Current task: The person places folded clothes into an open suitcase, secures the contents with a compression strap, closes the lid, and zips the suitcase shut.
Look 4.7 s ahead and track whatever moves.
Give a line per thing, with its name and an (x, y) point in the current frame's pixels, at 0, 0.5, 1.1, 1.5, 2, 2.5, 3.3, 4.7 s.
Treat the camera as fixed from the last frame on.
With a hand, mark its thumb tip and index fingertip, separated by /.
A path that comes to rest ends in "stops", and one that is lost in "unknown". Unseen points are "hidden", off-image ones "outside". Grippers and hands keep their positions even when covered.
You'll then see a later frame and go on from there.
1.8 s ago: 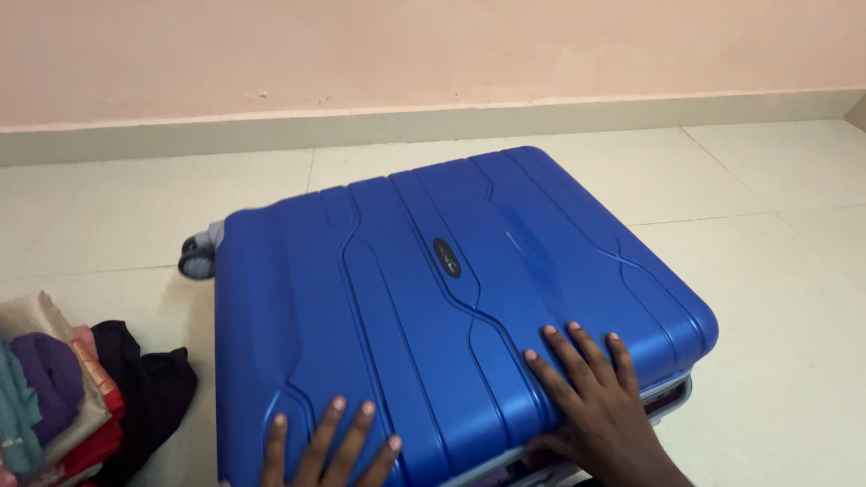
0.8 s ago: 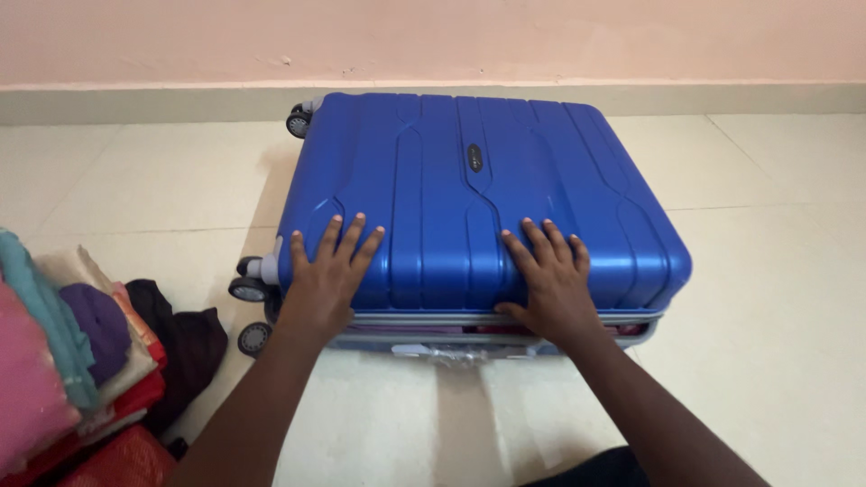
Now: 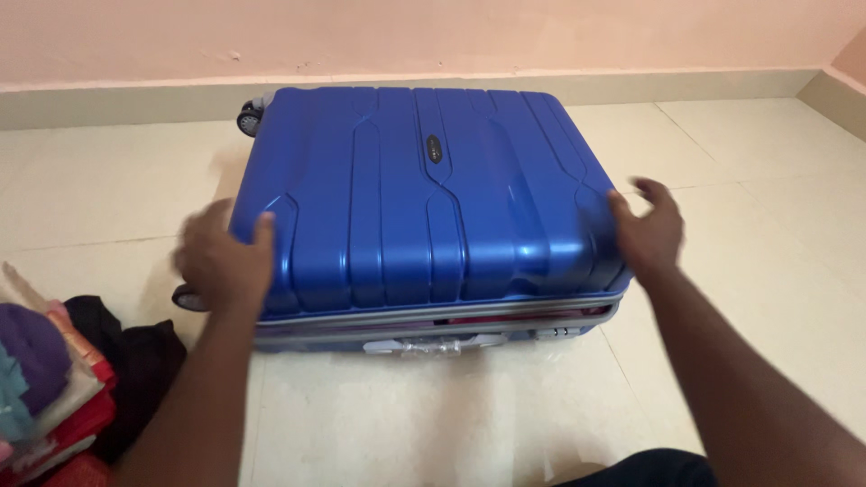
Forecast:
blue hard-shell suitcase: (433, 214) (442, 208) (437, 218) (447, 205) (455, 207) (455, 213) (399, 201) (415, 193)
left hand: (271, 221)/(230, 209) (251, 228)/(226, 244) (249, 246)/(223, 254) (206, 301)/(240, 304) (234, 339)/(258, 335) (269, 348)/(298, 349) (290, 302)/(312, 309) (272, 153)/(279, 153)
right hand: (608, 197)/(629, 190) (667, 229)/(626, 234) (647, 253)/(629, 267) (641, 249)/(639, 266) (657, 228)/(631, 232) (424, 217)/(436, 180) (316, 278)/(335, 202) (310, 278)/(323, 199)

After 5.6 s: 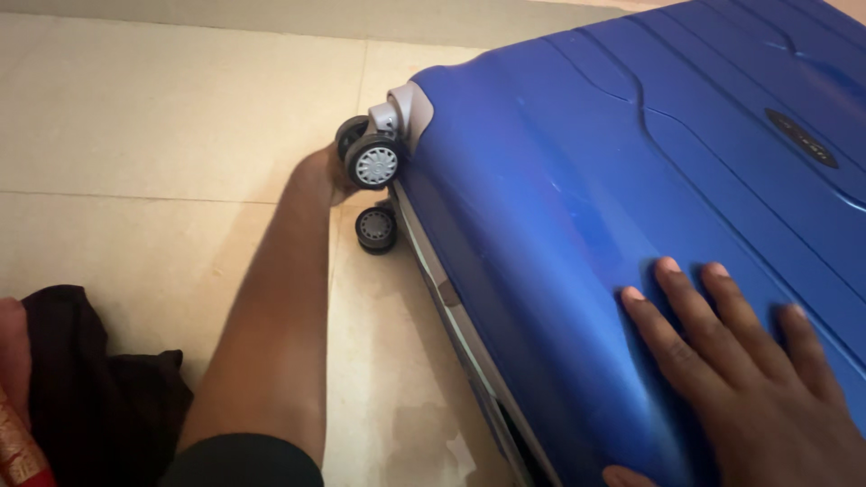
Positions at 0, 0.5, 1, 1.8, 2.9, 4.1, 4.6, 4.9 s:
blue hard-shell suitcase: (670, 230) (675, 240) (720, 258) (711, 289) (803, 289) outside outside outside
left hand: (368, 134)/(381, 141) (362, 135)/(385, 128) (425, 248)/(429, 237) (405, 302)/(413, 291) (410, 306)/(416, 300) (572, 447)/(579, 434) (554, 417)/(560, 413) (558, 420)/(554, 415)
right hand: (609, 427)/(637, 293) outside/(680, 317) unknown

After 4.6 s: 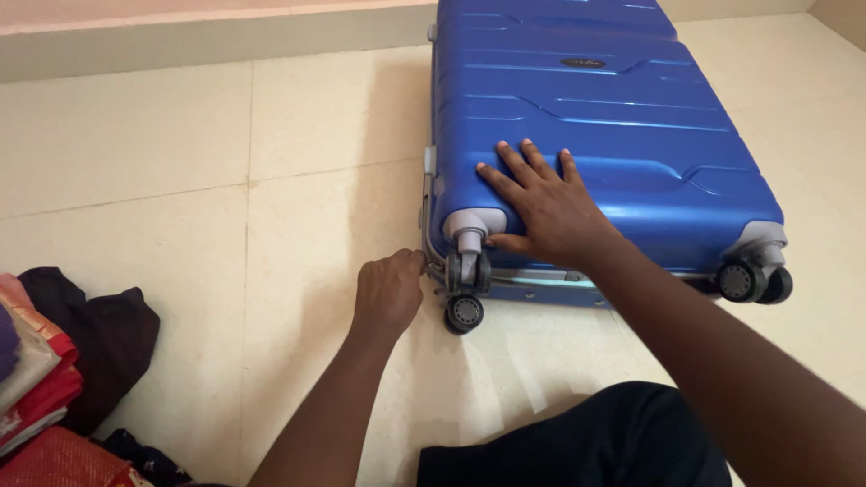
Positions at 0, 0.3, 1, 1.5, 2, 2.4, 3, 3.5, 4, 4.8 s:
blue hard-shell suitcase: (595, 142) (585, 137) (586, 145) (558, 148) (561, 160) (561, 160) (548, 151) (544, 140) (522, 136) (519, 140)
left hand: (412, 271)/(419, 270) (414, 271)/(415, 271) (408, 257)/(412, 254) (494, 284)/(486, 287) (495, 316)/(491, 279) (469, 298)/(483, 271) (521, 245)/(503, 191) (506, 234)/(486, 172) (425, 234)/(381, 210) (453, 280)/(444, 284)
right hand: (485, 243)/(483, 163) (500, 288)/(517, 181) (509, 263)/(537, 180) (510, 272)/(520, 212) (493, 289)/(496, 296) (558, 301)/(563, 308) (669, 217)/(685, 210) (684, 198)/(701, 203) (556, 271)/(609, 240) (538, 293)/(565, 199)

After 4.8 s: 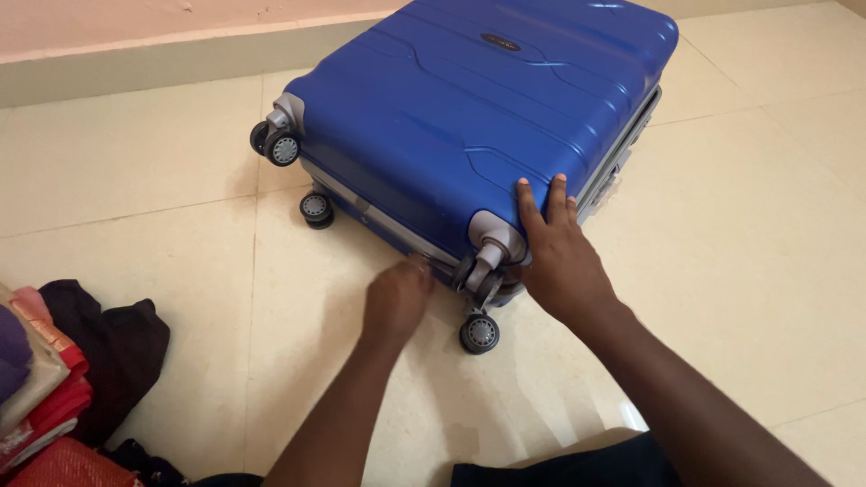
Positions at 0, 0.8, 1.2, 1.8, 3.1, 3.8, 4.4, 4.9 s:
blue hard-shell suitcase: (474, 124) (466, 126) (466, 126) (466, 126) (466, 126) (465, 122) (519, 161) (535, 153)
left hand: (431, 271)/(423, 275) (508, 339)/(517, 321) (495, 273)/(503, 200) (484, 274)/(498, 202) (471, 279)/(498, 216) (478, 295)/(501, 235) (343, 303)/(354, 235) (388, 225)/(376, 176)
right hand: (511, 273)/(525, 177) (501, 299)/(507, 314) (502, 303)/(512, 312) (518, 297)/(539, 301) (570, 265)/(578, 272) (621, 187)/(601, 196) (577, 272)/(561, 276) (737, 164)/(722, 176)

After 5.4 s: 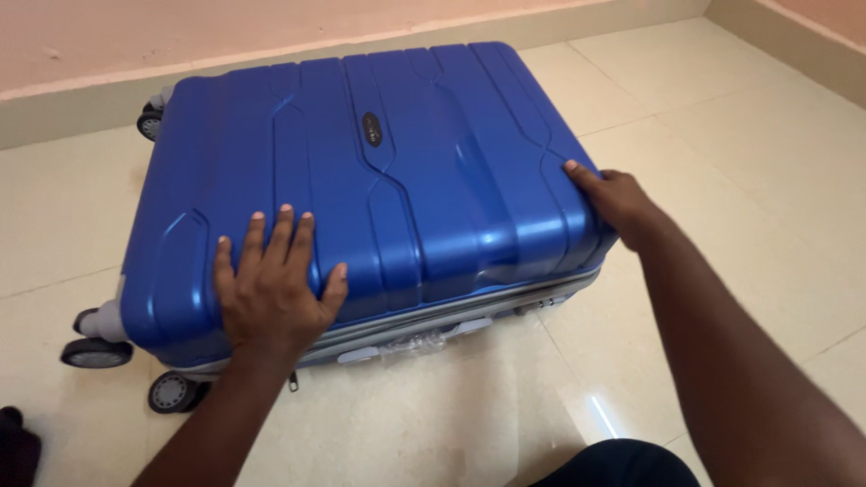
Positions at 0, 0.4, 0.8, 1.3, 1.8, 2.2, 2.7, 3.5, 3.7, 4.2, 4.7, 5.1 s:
blue hard-shell suitcase: (372, 196) (378, 187) (391, 175) (380, 173) (382, 177) (383, 179) (410, 203) (402, 194) (386, 194) (348, 195) (401, 201) (391, 208)
left hand: (337, 264)/(304, 216) (300, 251)/(280, 193) (255, 211)/(195, 199) (368, 189)/(309, 180) (370, 200)/(312, 192) (375, 196)/(309, 183) (312, 167)/(284, 150) (298, 185)/(239, 186) (290, 175)/(244, 177) (301, 176)/(260, 173) (282, 181)/(238, 182) (274, 193)/(212, 180)
right hand: (570, 163)/(586, 188) (566, 186)/(592, 213) (553, 231)/(598, 217) (608, 237)/(593, 201) (583, 219)/(575, 219) (567, 212)/(554, 231) (536, 318)/(526, 330) (599, 155)/(582, 162) (588, 222)/(578, 213) (598, 285)/(583, 259) (602, 319)/(603, 322) (483, 363)/(482, 360)

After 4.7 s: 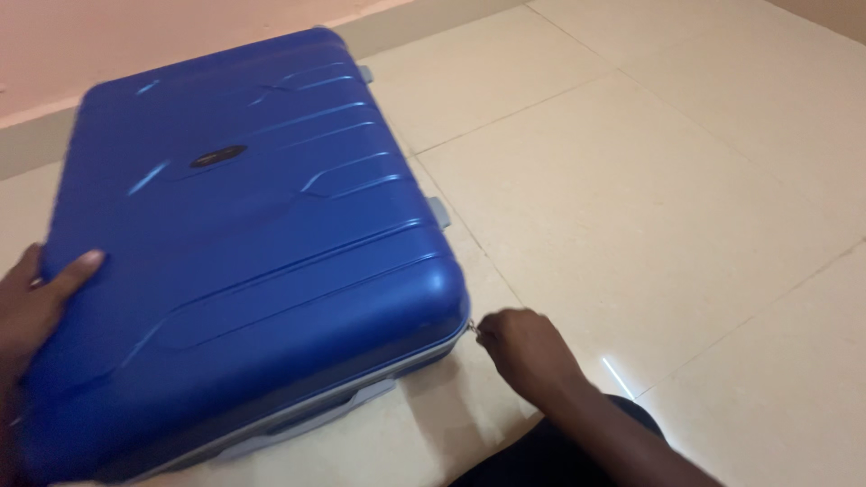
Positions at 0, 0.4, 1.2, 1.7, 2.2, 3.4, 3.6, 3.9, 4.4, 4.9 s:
blue hard-shell suitcase: (244, 250) (240, 258) (251, 236) (249, 223) (240, 249) (195, 247) (200, 253) (164, 273) (177, 264) (187, 264)
left hand: (98, 254)/(60, 260) (85, 273)/(17, 268) (192, 309)/(101, 311) (416, 405)/(415, 307) (461, 308)/(445, 263) (431, 340)/(422, 246) (437, 339)/(422, 249) (259, 290)/(215, 255) outside outside
right hand: (478, 340)/(483, 341) (358, 411)/(361, 407) (440, 281)/(442, 276) (465, 216)/(464, 214) (469, 197)/(467, 199) (426, 374)/(435, 387) (364, 392)/(356, 374) (318, 390)/(315, 375) (299, 307)/(302, 223) (358, 255)/(345, 201)

